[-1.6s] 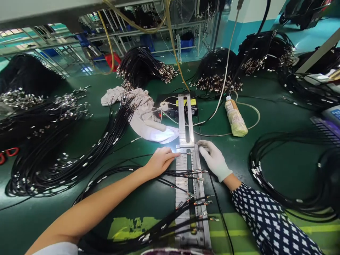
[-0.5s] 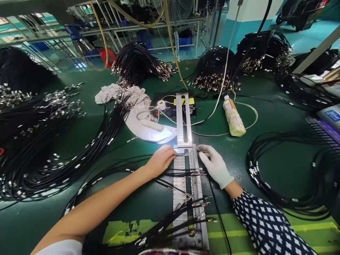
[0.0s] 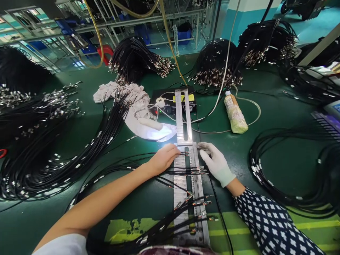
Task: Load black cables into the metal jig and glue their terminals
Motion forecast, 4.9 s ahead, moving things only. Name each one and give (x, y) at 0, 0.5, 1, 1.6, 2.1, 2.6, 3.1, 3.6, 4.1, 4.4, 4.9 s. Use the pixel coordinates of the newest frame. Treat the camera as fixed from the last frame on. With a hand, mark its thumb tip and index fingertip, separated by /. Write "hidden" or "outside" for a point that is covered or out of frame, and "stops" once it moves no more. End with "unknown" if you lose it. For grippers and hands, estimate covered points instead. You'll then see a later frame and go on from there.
black cable with metal terminal: (176, 152) (176, 155) (167, 162) (167, 162) (167, 162) (167, 162) (167, 162) hidden hidden hidden hidden
black cable with metal terminal: hidden hidden (170, 176) (172, 168) (174, 158) (174, 159) (169, 160) (169, 160) hidden hidden hidden
black cable with metal terminal: hidden hidden hidden hidden hidden hidden (163, 186) (172, 171) (173, 163) (173, 159) (175, 160)
left hand: (178, 154)/(182, 156) (175, 157)/(182, 156) (170, 171)/(169, 173) (171, 166)/(174, 167) (171, 159)/(177, 159) (167, 162)/(177, 158) (163, 188)/(162, 186) (169, 173)/(171, 173) (168, 163)/(174, 163) (165, 161)/(174, 159) (166, 161)/(177, 161)
right hand: (201, 150)/(198, 146) (200, 148)/(198, 144) (199, 168)/(194, 165) (204, 156)/(200, 155) (202, 157)/(198, 156) stops

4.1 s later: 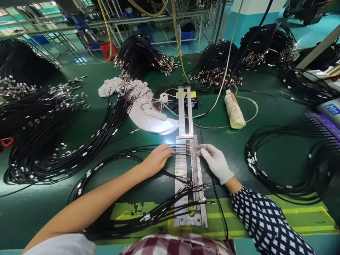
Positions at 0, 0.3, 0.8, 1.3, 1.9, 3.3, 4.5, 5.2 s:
black cable with metal terminal: hidden hidden hidden hidden (161, 184) (175, 166) (176, 155) (172, 156)
left hand: (171, 153)/(176, 154) (167, 152)/(175, 151) (168, 151)/(178, 152) (168, 159)/(177, 153) (159, 181)/(157, 184) (176, 170)/(176, 168) (170, 162)/(177, 156) (167, 185)/(166, 188)

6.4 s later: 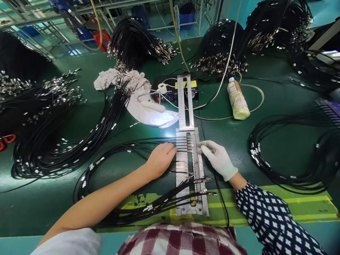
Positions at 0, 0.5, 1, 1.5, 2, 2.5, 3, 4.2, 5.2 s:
black cable with metal terminal: hidden hidden (170, 162) (178, 155) (180, 154) (180, 155) (179, 155) hidden hidden
left hand: (176, 152)/(176, 152) (171, 155)/(178, 151) (168, 164)/(170, 162) (178, 156)/(179, 155) (179, 157)/(182, 154) (174, 159)/(181, 155) (173, 160)/(178, 157) (178, 161)/(182, 158) (172, 172)/(177, 171)
right hand: (202, 146)/(198, 146) (201, 152)/(193, 150) (207, 156)/(199, 156) (205, 154)/(200, 153) stops

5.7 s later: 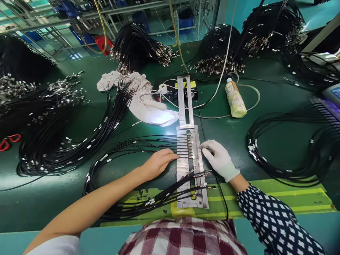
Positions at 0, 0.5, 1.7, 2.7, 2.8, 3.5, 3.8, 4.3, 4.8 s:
looped bundle of black cables: (150, 203) (150, 203) (136, 191) (118, 177) (118, 178) (124, 177) stops
black cable with metal terminal: (178, 157) (178, 158) (180, 146) (180, 146) (180, 146) hidden hidden hidden hidden
black cable with metal terminal: hidden hidden hidden (154, 171) (153, 171) (180, 153) (180, 155) (183, 149) (184, 148)
left hand: (171, 159)/(180, 158) (168, 162)/(179, 157) (188, 194)/(187, 165) (144, 173)/(144, 175) (143, 173)/(143, 174) (180, 154)/(182, 152) (179, 156)/(182, 155) (177, 150)/(185, 148) (180, 151)/(185, 148)
right hand: (204, 149)/(200, 150) (204, 148)/(200, 148) (197, 132)/(198, 127) (205, 138)/(204, 133) (205, 138)/(203, 133) (206, 140)/(203, 136) stops

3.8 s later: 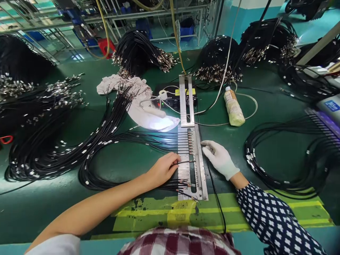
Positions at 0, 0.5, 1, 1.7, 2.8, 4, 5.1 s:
black cable with metal terminal: (178, 163) (181, 156) (181, 156) (180, 157) (176, 156) hidden hidden
black cable with metal terminal: hidden hidden hidden hidden (155, 179) (175, 165) (181, 159)
left hand: (177, 164)/(180, 163) (175, 158)/(183, 156) (177, 159)/(183, 156) (171, 161)/(181, 157) (152, 183)/(150, 184) (175, 165)/(176, 167) (180, 160)/(185, 160)
right hand: (203, 148)/(201, 144) (204, 148)/(200, 145) (204, 147)/(200, 146) (203, 147)/(200, 146) (204, 152)/(201, 151) stops

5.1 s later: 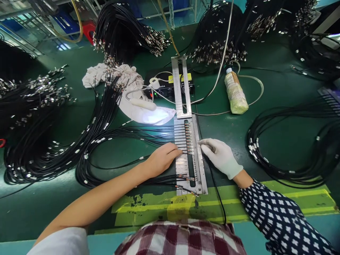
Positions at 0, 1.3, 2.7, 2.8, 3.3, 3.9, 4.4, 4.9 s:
left hand: (177, 155)/(183, 154) (174, 158)/(177, 158) (173, 162)/(181, 156) (172, 163)/(180, 157) (171, 161)/(179, 157) (170, 169)/(173, 165) (173, 164)/(180, 161) (173, 165)/(181, 162)

